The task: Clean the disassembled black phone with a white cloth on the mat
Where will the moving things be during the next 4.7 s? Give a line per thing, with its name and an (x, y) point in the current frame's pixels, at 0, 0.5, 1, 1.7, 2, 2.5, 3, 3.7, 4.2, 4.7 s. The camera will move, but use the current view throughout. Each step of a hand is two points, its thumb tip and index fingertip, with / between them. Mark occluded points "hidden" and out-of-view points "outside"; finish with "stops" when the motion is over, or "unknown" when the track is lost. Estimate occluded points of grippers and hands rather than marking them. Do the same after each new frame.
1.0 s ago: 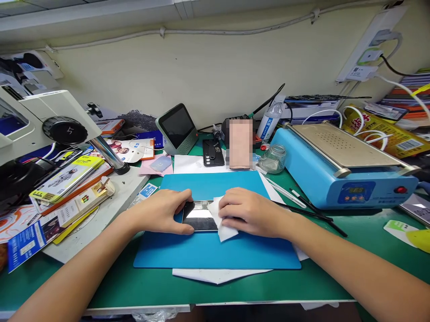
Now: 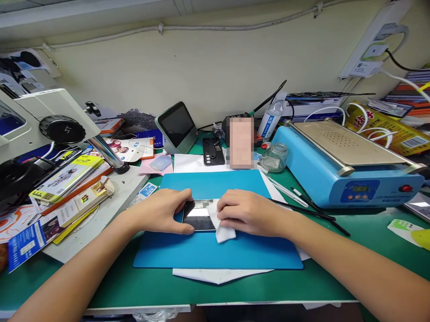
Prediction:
white cloth: (222, 224) (222, 226) (224, 218) (223, 225) (223, 226) (225, 214) (220, 231) (220, 218) (216, 228) (225, 213)
right hand: (223, 223)/(222, 222) (223, 221)/(222, 221) (225, 220)/(223, 222) (224, 221)/(222, 223) (224, 221)/(224, 225) (224, 218)/(219, 217) (224, 223)/(219, 224) (221, 220)/(216, 219) (220, 221)/(213, 221) (223, 215)/(220, 213)

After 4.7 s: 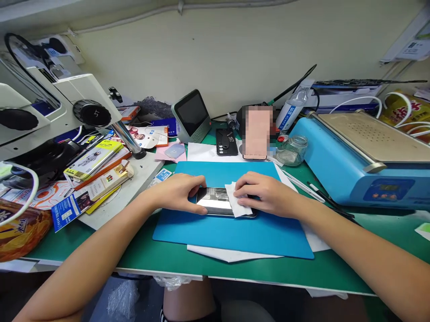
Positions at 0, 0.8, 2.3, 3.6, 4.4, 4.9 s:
white cloth: (237, 201) (234, 206) (235, 206) (234, 187) stops
right hand: (236, 203)/(232, 201) (236, 205)/(232, 204) (237, 207)/(233, 205) (188, 201)/(200, 192) stops

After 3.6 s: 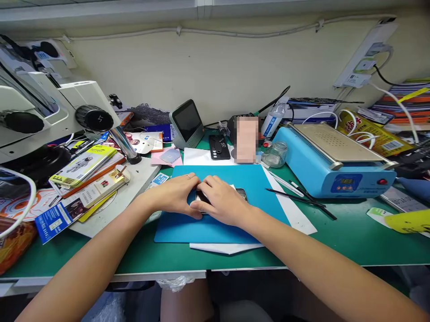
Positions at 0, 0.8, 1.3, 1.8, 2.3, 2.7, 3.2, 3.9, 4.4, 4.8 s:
white cloth: (230, 188) (231, 187) (231, 187) (228, 193) (232, 191) (250, 185) (233, 205) (202, 206) (224, 197) (208, 207)
clear phone glass panel: hidden hidden hidden (220, 197) (218, 187) (216, 181) (212, 180) stops
left hand: (201, 215)/(195, 195) (200, 214)/(196, 197) (201, 214)/(195, 196) (202, 207)/(194, 192) (200, 187)/(192, 190) (197, 172)/(190, 191) (193, 168)/(180, 188) (198, 172)/(188, 191) (201, 178)/(189, 195) (200, 176)/(189, 195)
right hand: (189, 203)/(199, 195) (189, 205)/(200, 194) (188, 205)/(199, 194) (203, 202)/(203, 188) (237, 193)/(226, 189) (258, 190)/(243, 183) (224, 242)/(227, 202) (188, 256)/(198, 202) (205, 243)/(215, 195) (196, 261)/(203, 205)

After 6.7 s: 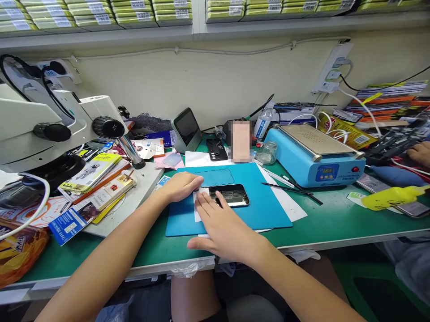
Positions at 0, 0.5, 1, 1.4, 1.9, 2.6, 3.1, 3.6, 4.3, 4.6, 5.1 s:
white cloth: (200, 202) (223, 191) (225, 200) (206, 196) (203, 200) (206, 204) (229, 199) (232, 200) (230, 193) (230, 198) (219, 204)
right hand: (188, 240)/(195, 201) (201, 223)/(216, 190) (215, 229)/(216, 199) (195, 227)/(200, 196) (188, 233)/(197, 198) (189, 231)/(198, 201) (218, 223)/(221, 196) (222, 224)/(222, 198) (214, 221)/(224, 190) (215, 219)/(223, 194) (215, 226)/(214, 202)

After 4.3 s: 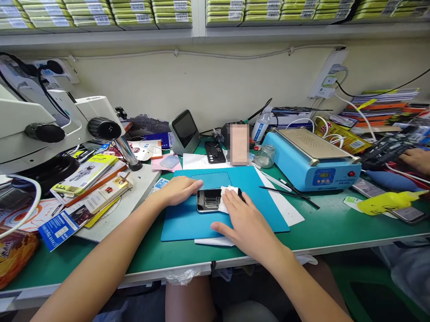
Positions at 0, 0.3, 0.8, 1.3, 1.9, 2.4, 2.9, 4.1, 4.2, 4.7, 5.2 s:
white cloth: (227, 197) (228, 202) (216, 208) (203, 208) (202, 203) (202, 208) (201, 204) (199, 205) (198, 203) (232, 198) (216, 197)
right hand: (211, 225)/(221, 193) (212, 223)/(220, 197) (212, 231)/(211, 205) (194, 236)/(200, 206) (191, 228)/(194, 204) (188, 228)/(195, 204) (187, 224)/(195, 201) (187, 226)/(192, 204) (187, 221)/(191, 200) (223, 213)/(224, 195) (208, 214)/(209, 194)

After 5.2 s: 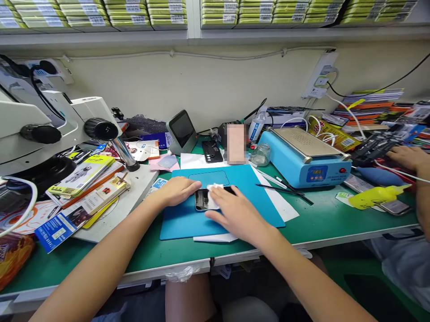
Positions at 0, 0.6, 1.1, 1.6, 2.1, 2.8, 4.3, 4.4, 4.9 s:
white cloth: (214, 195) (216, 203) (233, 195) (199, 200) (202, 204) (216, 200) (195, 203) (205, 205) (197, 200)
right hand: (207, 212)/(207, 193) (206, 231)/(209, 202) (223, 215)/(224, 192) (190, 222)/(195, 196) (190, 237)/(197, 203) (204, 237)/(208, 200) (184, 231)/(191, 201) (197, 231)/(200, 203) (186, 223)/(193, 196)

